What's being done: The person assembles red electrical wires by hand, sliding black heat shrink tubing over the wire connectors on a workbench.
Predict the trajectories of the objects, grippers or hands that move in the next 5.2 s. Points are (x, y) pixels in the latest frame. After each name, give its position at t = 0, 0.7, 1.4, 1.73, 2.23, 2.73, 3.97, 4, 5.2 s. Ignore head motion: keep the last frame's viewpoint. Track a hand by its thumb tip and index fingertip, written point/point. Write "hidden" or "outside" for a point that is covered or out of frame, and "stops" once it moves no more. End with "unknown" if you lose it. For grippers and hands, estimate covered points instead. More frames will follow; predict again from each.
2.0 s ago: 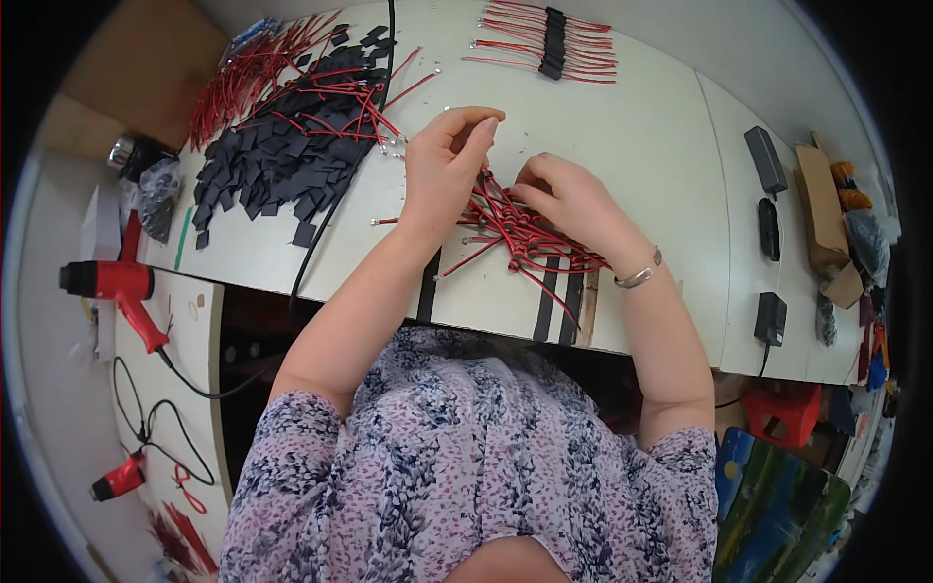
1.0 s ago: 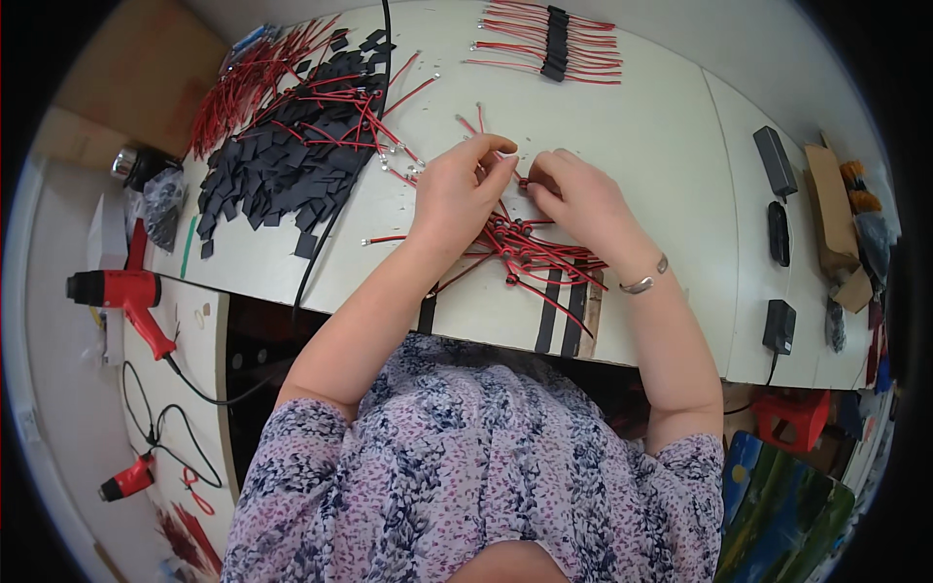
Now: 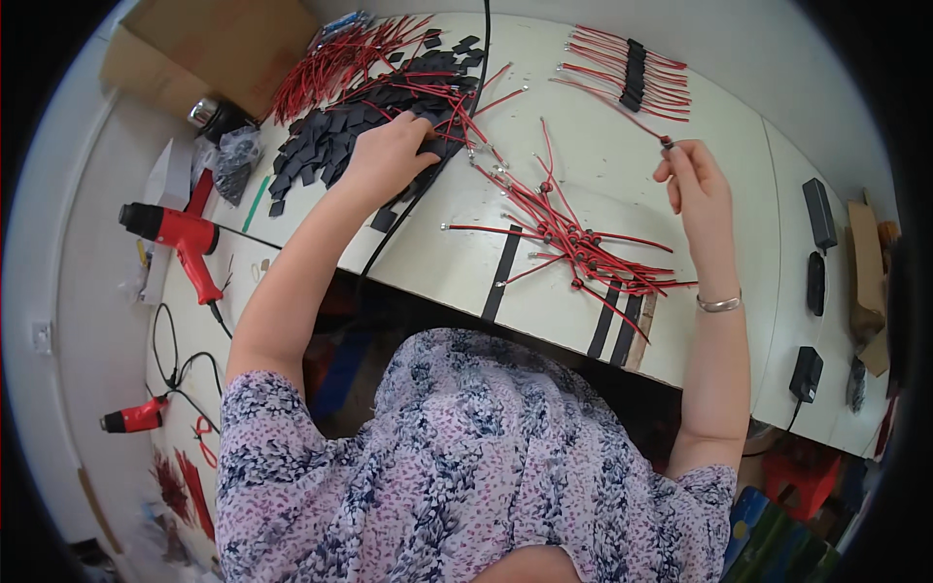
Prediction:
red wire with connector: (666, 143) (614, 169) (617, 173) (588, 195) (608, 176) (615, 188) (629, 106) stops
black heat shrink sleeve: (429, 141) (594, 188) (474, 149) (573, 192) (606, 174) (615, 188) (629, 106) stops
left hand: (429, 158)/(423, 136) (597, 204)/(591, 179) (477, 162)/(473, 139) (559, 203)/(575, 178) (571, 202)/(566, 156) (617, 201)/(618, 176) (522, 120)/(521, 101) (520, 120)/(520, 101) (388, 226)/(375, 208)
right hand: (677, 149)/(666, 158) (608, 182)/(615, 195) (621, 183)/(624, 188) (598, 205)/(594, 198) (621, 187)/(617, 193) (621, 187)/(606, 191) (570, 201)/(589, 206) (563, 202)/(586, 206) (626, 193)/(624, 192)

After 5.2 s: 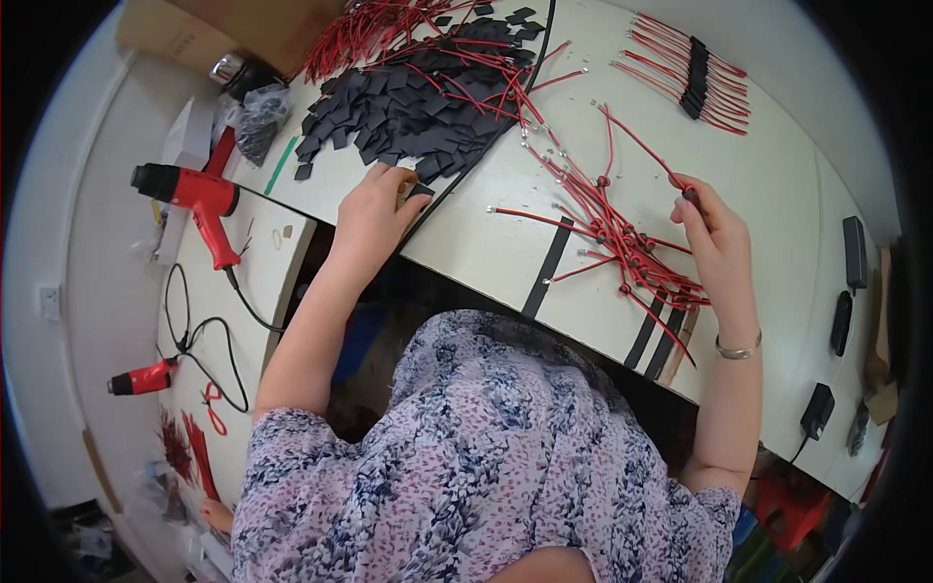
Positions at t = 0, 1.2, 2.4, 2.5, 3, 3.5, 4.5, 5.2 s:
red wire with connector: (688, 194) (706, 189) (674, 193) (672, 196) (682, 191) (690, 116) stops
black heat shrink sleeve: (418, 191) (553, 134) (673, 193) (673, 194) (682, 191) (690, 116) stops
red wire with connector: hidden hidden hidden hidden hidden hidden (771, 173) (696, 180)
left hand: (424, 200)/(410, 179) (555, 151)/(545, 126) (655, 211)/(650, 189) (671, 208)/(669, 185) (675, 217)/(676, 173) (634, 152)/(634, 140) (554, 123)/(558, 109) (463, 139)/(471, 134)
right hand: (680, 200)/(677, 198) (699, 201)/(700, 206) (679, 199)/(665, 202) (677, 201)/(662, 203) (689, 200)/(675, 199) (703, 130)/(706, 122) (768, 173)/(744, 162) (688, 192)/(691, 202)

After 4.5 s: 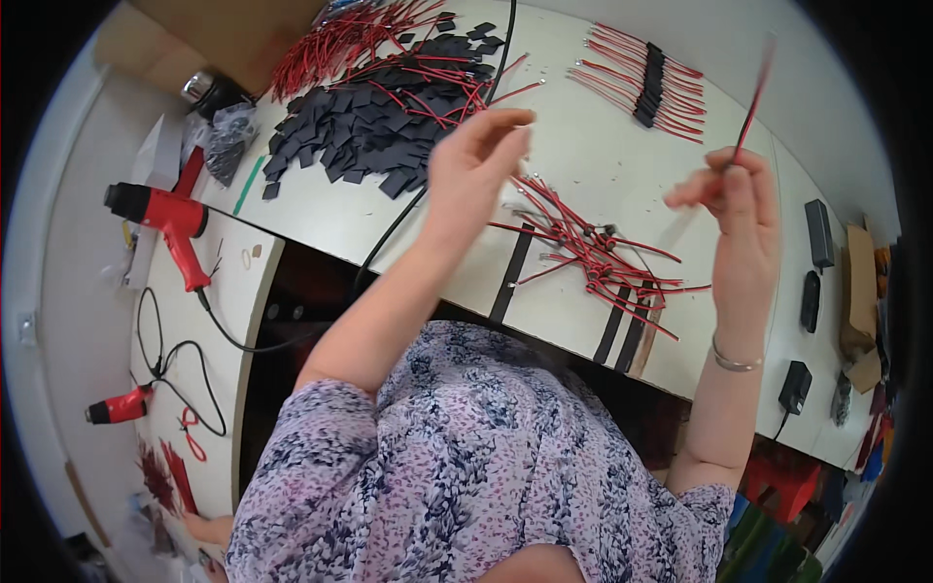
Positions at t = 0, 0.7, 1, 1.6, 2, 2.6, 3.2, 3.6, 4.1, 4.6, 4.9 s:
red wire with connector: (730, 166) (657, 179) (626, 189) (651, 193) (600, 217) (633, 182) (640, 202) (652, 125) (644, 121) stops
black heat shrink sleeve: hidden (438, 152) (609, 209) (502, 146) (586, 210) (632, 181) (640, 202) (652, 125) (644, 121) stops
red wire with connector: hidden hidden hidden hidden hidden hidden hidden (609, 238) (608, 235) (655, 167) (643, 175)
left hand: (517, 132)/(521, 119) (429, 152)/(437, 146) (599, 214)/(597, 201) (514, 160)/(499, 142) (564, 210)/(574, 190) (609, 216)/(609, 188) (630, 218)/(638, 187) (590, 155)/(591, 145) (585, 141)/(589, 133) (409, 176)/(404, 158) (395, 186)/(391, 167)
right hand: (728, 167)/(704, 158) (650, 192)/(654, 201) (613, 210)/(628, 216) (650, 207)/(655, 213) (611, 224)/(611, 219) (640, 196)/(629, 199) (647, 205)/(632, 203) (666, 138)/(669, 129) (629, 241)/(634, 230) (657, 181)/(656, 190) (646, 189)/(641, 196)

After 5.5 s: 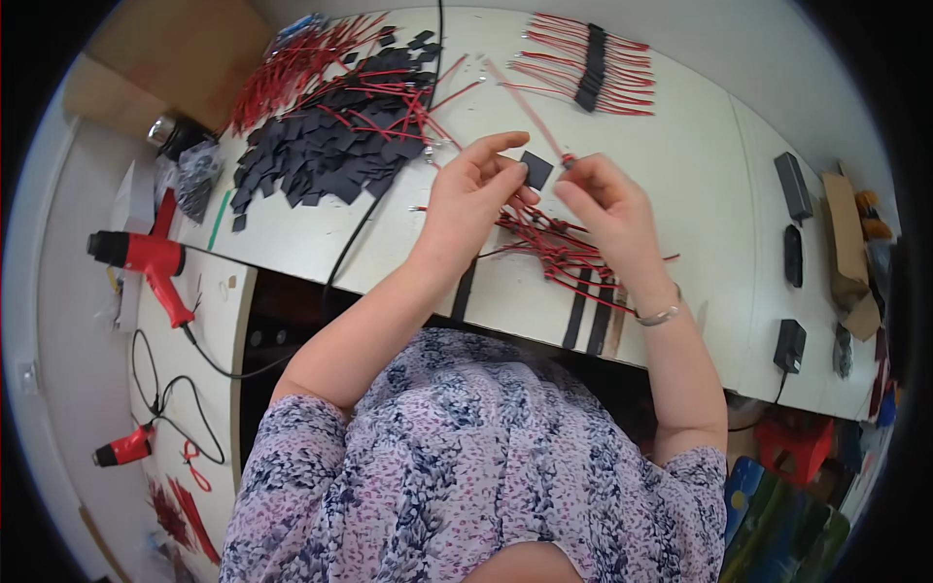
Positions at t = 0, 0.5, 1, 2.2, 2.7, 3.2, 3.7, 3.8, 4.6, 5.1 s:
red wire with connector: (569, 160) (585, 156) (565, 186) (570, 193) (606, 116) (583, 114) stops
black heat shrink sleeve: (535, 171) (475, 154) (452, 154) (570, 192) (607, 116) (583, 114) stops
red wire with connector: hidden hidden hidden hidden hidden (562, 225) (582, 206) (596, 179) (605, 132) (590, 163)
left hand: (514, 167)/(519, 140) (485, 173)/(478, 150) (457, 167)/(456, 142) (572, 204)/(574, 179) (569, 208)/(571, 182) (548, 174)/(553, 164) (524, 164)/(533, 152) (518, 167)/(526, 155) (545, 225)/(537, 218) (357, 173)/(352, 159)
right hand: (561, 185)/(569, 185) (584, 174)/(588, 179) (575, 198)/(574, 200) (578, 190)/(564, 193) (623, 132)/(620, 124) (622, 153)/(624, 143) (624, 217)/(631, 215) (634, 195)/(641, 194) (629, 151)/(617, 149) (598, 165)/(598, 178)

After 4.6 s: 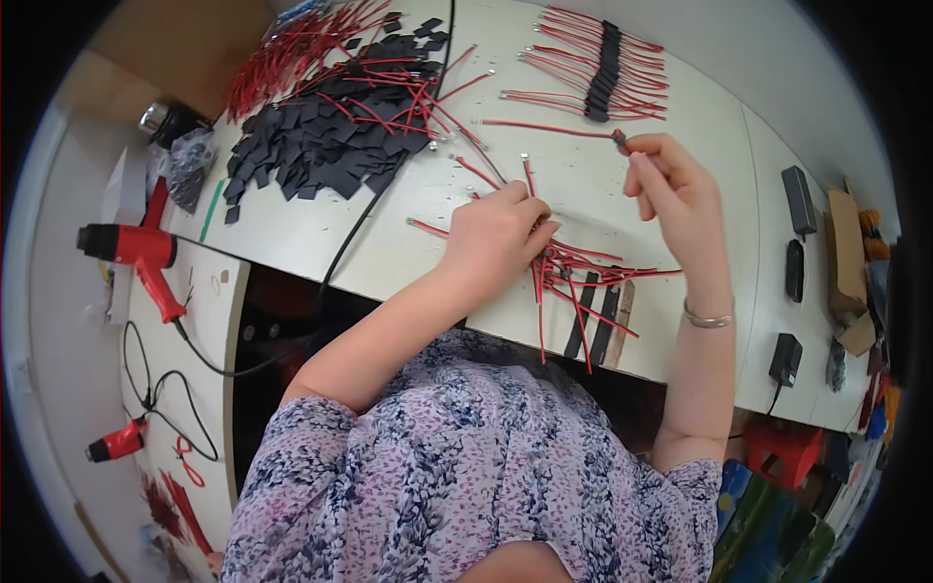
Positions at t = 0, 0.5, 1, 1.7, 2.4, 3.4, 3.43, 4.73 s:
red wire with connector: (620, 138) (600, 166) (608, 154) (580, 170) (581, 186) (575, 193) (575, 195) (593, 118)
black heat shrink sleeve: hidden hidden (340, 151) (560, 199) (470, 166) (575, 193) (575, 194) (593, 118)
left hand: (549, 227)/(541, 218) (355, 166)/(350, 151) (334, 156)/(341, 132) (565, 219)/(558, 179) (474, 183)/(476, 155) (573, 208)/(571, 177) (574, 209)/(572, 176) (525, 175)/(531, 160)
right hand: (641, 158)/(629, 154) (607, 169)/(606, 181) (610, 162)/(609, 170) (571, 184)/(579, 194) (588, 197)/(586, 197) (581, 195)/(567, 195) (581, 195)/(567, 195) (621, 162)/(628, 154)

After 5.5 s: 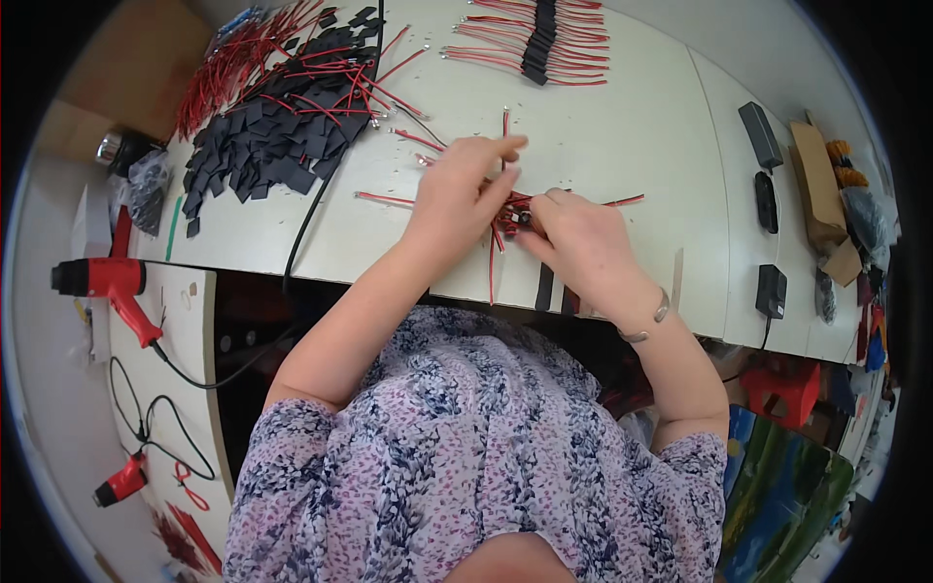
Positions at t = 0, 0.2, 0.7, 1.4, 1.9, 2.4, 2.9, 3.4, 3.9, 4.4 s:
red wire with connector: (522, 217) (560, 190) (650, 100) (555, 111) (550, 126) (558, 137) (541, 155) (537, 167) (538, 156) (572, 109)
black heat shrink sleeve: hidden hidden hidden (407, 129) (528, 149) (405, 137) (409, 139) (525, 164) (538, 156) (572, 109)
left hand: (509, 173)/(518, 140) (516, 180)/(523, 156) (482, 162)/(472, 138) (391, 125)/(401, 109) (522, 152)/(531, 126) (419, 149)/(407, 129) (413, 152)/(405, 124) (510, 177)/(523, 148) (537, 168)/(539, 137) (484, 150)/(474, 121)
right hand: (524, 237)/(545, 227) (564, 210)/(580, 202) (655, 113)/(640, 125) (547, 133)/(549, 130) (539, 150)/(550, 157) (562, 149)/(562, 158) (548, 168)/(551, 169) (537, 167)/(537, 168) (548, 153)/(529, 152) (584, 123)/(576, 114)

